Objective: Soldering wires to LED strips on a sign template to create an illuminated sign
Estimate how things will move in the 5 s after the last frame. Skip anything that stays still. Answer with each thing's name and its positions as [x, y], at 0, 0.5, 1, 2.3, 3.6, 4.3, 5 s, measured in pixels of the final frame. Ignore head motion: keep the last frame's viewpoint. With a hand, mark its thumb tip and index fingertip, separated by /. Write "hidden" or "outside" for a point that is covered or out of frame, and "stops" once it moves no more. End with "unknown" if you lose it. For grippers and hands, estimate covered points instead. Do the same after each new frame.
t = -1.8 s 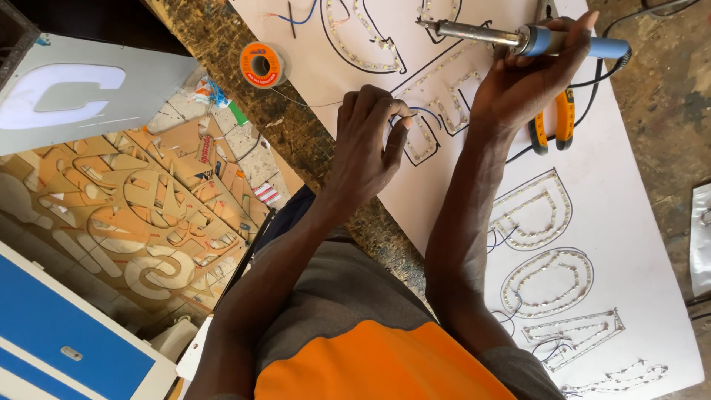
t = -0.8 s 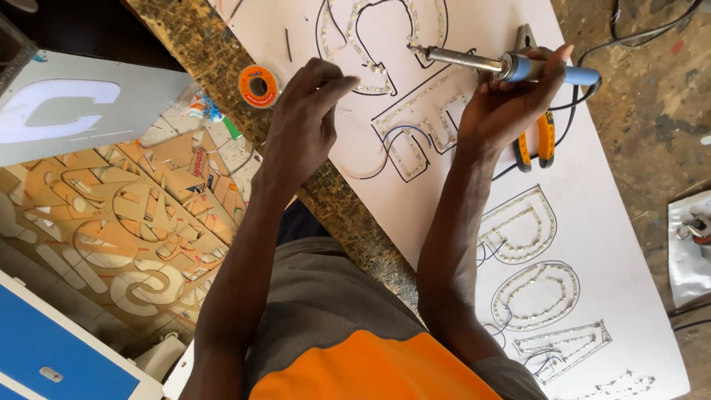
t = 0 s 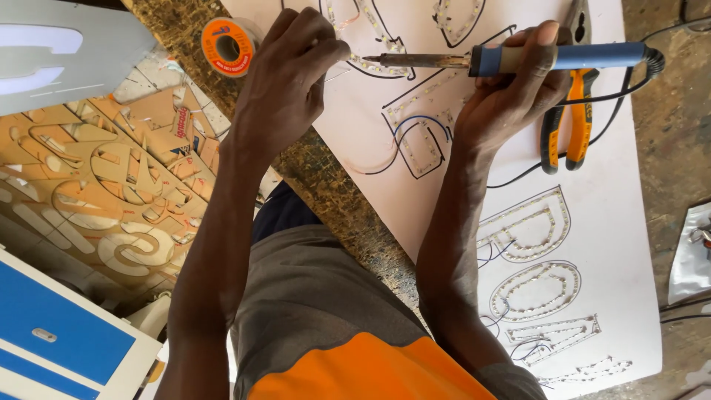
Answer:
blue-handled soldering iron: [494, 60] [486, 57] [486, 55] [492, 59] [501, 62] [511, 63] [515, 60]
left hand: [318, 55]/[342, 58] [316, 56]/[339, 57] [322, 54]/[341, 57] [332, 52]/[342, 60] [337, 51]/[340, 63] [318, 69]/[327, 76] [326, 69]/[332, 67]
right hand: [552, 34]/[512, 55] [539, 30]/[503, 50] [541, 28]/[500, 50] [556, 35]/[512, 54] [564, 38]/[527, 54] [580, 47]/[538, 55] [592, 46]/[541, 53]

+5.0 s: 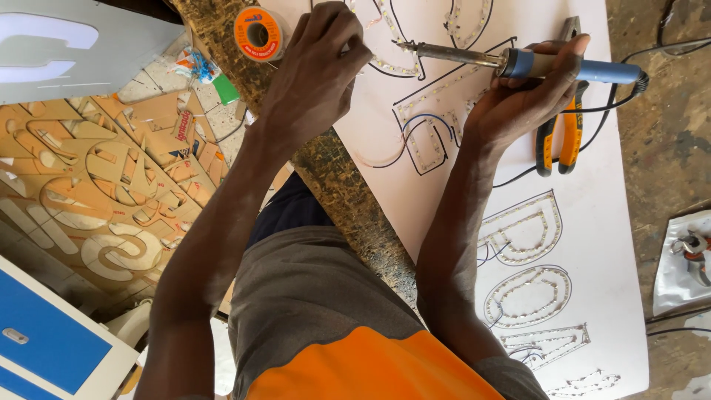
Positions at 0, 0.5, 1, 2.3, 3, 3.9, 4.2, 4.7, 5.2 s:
blue-handled soldering iron: [518, 63] [530, 62] [539, 65] [492, 59] [492, 59] [516, 66] [527, 69] stops
blue and black wire pair: hidden hidden [356, 52] [358, 54] [337, 91] stops
left hand: [344, 66]/[350, 62] outside outside [346, 43]/[361, 53] [329, 54]/[342, 55] [325, 49]/[337, 53] [333, 47]/[337, 56] [335, 49]/[335, 51] [325, 56]/[336, 51]
right hand: [586, 51]/[541, 59] [602, 58]/[552, 57] [608, 61]/[558, 62] [541, 34]/[502, 59] [541, 37]/[504, 59] [588, 56]/[543, 61] [597, 57]/[551, 64] stops

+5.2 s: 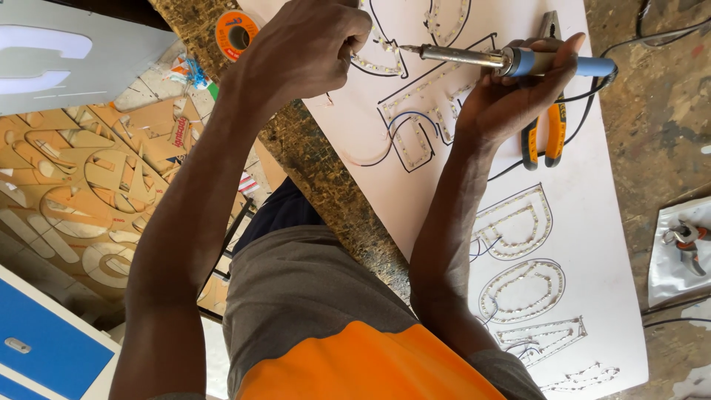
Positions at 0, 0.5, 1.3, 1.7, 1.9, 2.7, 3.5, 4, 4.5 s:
blue-handled soldering iron: [513, 62] [517, 63] [530, 65] [529, 66] [531, 73] [569, 130] [580, 127] stops
orange spool of solder wire: [238, 36] [238, 36] [238, 36] [250, 38] [272, 74] [294, 119] stops
blue and black wire pair: [329, 96] [329, 55] stops
blue and black wire pair: [392, 130] [392, 130] [392, 130] [392, 130] [392, 130] [392, 130] [412, 123] [424, 125] [414, 116]
left hand: [316, 57]/[325, 51] [320, 6]/[312, 16] [334, 104]/[339, 78] [332, 105]/[331, 110] [357, 143]/[363, 143] [397, 164]/[396, 165] [414, 153]/[409, 129] [410, 131]/[438, 118] [431, 91]/[437, 88]
right hand: [581, 49]/[536, 59] [583, 50]/[541, 60] [599, 56]/[553, 61] [601, 55]/[553, 61] [596, 64]/[559, 75] [629, 130]/[599, 126] [632, 132]/[619, 116] [630, 130]/[603, 139] [637, 132]/[608, 136]

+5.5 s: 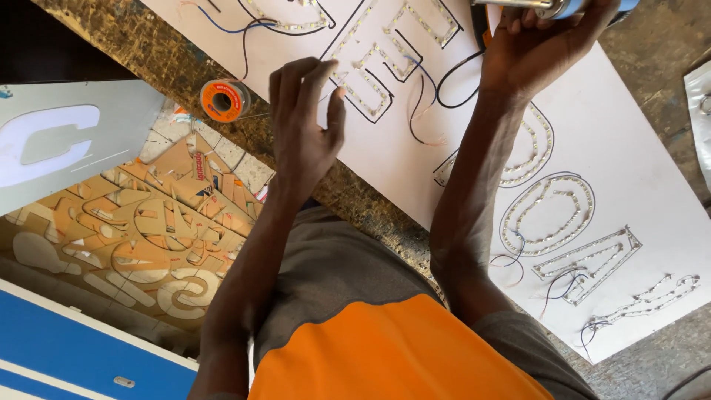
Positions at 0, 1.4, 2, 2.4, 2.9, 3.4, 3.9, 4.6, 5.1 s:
blue-handled soldering iron: [555, 4] [570, 2] [555, 19] [544, 31] [490, 38] [426, 49] [497, 57] [509, 65] [507, 64]
blue and black wire pair: [422, 89] [422, 89] [422, 89] [422, 89] [422, 89] [382, 86] hidden hidden hidden
left hand: [342, 89]/[338, 66] [322, 96]/[317, 105] [324, 99]/[314, 109] [327, 103]/[317, 114] [323, 98]/[316, 104] [323, 97]/[316, 104] [327, 102]/[320, 108] [326, 106]/[325, 103] [332, 112]/[320, 119]
right hand: outside/[577, 6] [597, 2]/outside outside [609, 26]/[588, 17] [545, 26]/[515, 16] [469, 54]/[444, 43] [541, 70]/[526, 47] [553, 67]/[520, 59] [553, 66]/[520, 58]

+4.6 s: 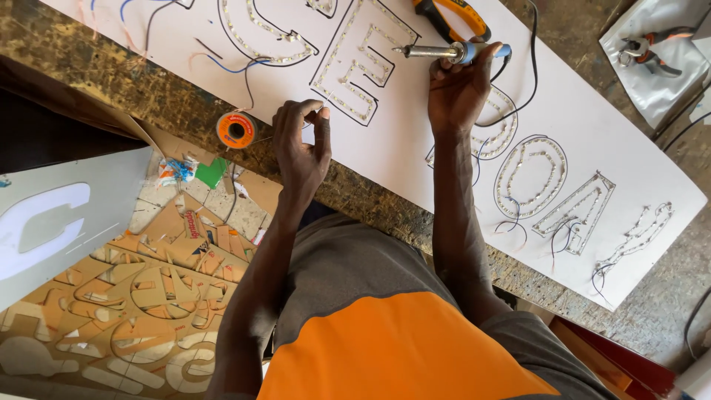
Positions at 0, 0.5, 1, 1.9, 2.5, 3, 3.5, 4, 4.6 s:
blue-handled soldering iron: [462, 52] [460, 52] [461, 55] [453, 58] [444, 58] [433, 53] [427, 38] [428, 9] [451, 12]
left hand: [325, 112]/[324, 109] [331, 116]/[322, 124] [331, 117]/[323, 123] [329, 123]/[322, 127] [322, 131]/[321, 135] [325, 128]/[322, 132] [334, 119]/[327, 127] [343, 124]/[339, 133] [333, 102]/[343, 77]
right hand: [497, 46]/[470, 45] [496, 46]/[469, 45] [495, 48]/[470, 43] [490, 45]/[466, 47] [479, 47]/[461, 47] [461, 55]/[449, 48] [454, 48]/[443, 30] outside/[444, 4] outside

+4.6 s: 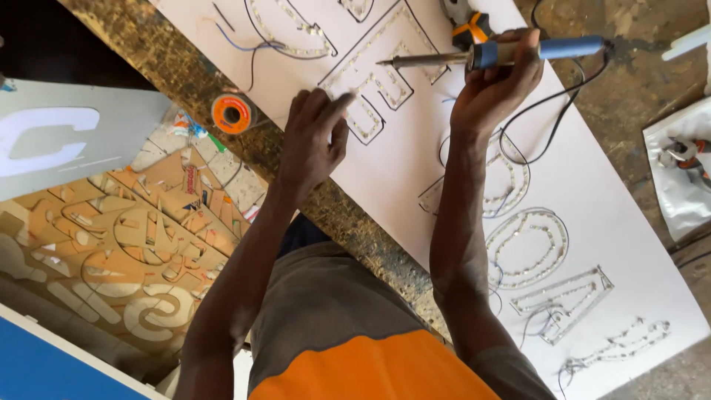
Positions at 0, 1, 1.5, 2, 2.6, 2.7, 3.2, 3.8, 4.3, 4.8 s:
blue-handled soldering iron: [483, 56] [458, 61] [450, 63] [449, 64] [449, 66] [450, 66] [449, 68] stops
left hand: [338, 109]/[353, 88] [340, 103]/[337, 107] [342, 98]/[337, 102] [342, 97]/[337, 101] [343, 96]/[338, 99] [342, 95]/[338, 100] [345, 95]/[339, 100] stops
right hand: [537, 35]/[500, 46] [491, 37]/[478, 53] [481, 41]/[481, 60] [484, 45]/[487, 65] [489, 47]/[487, 68] [491, 47]/[488, 67] [490, 49]/[488, 65] [487, 52]/[488, 63] [488, 53]/[491, 68] [485, 55]/[490, 70]

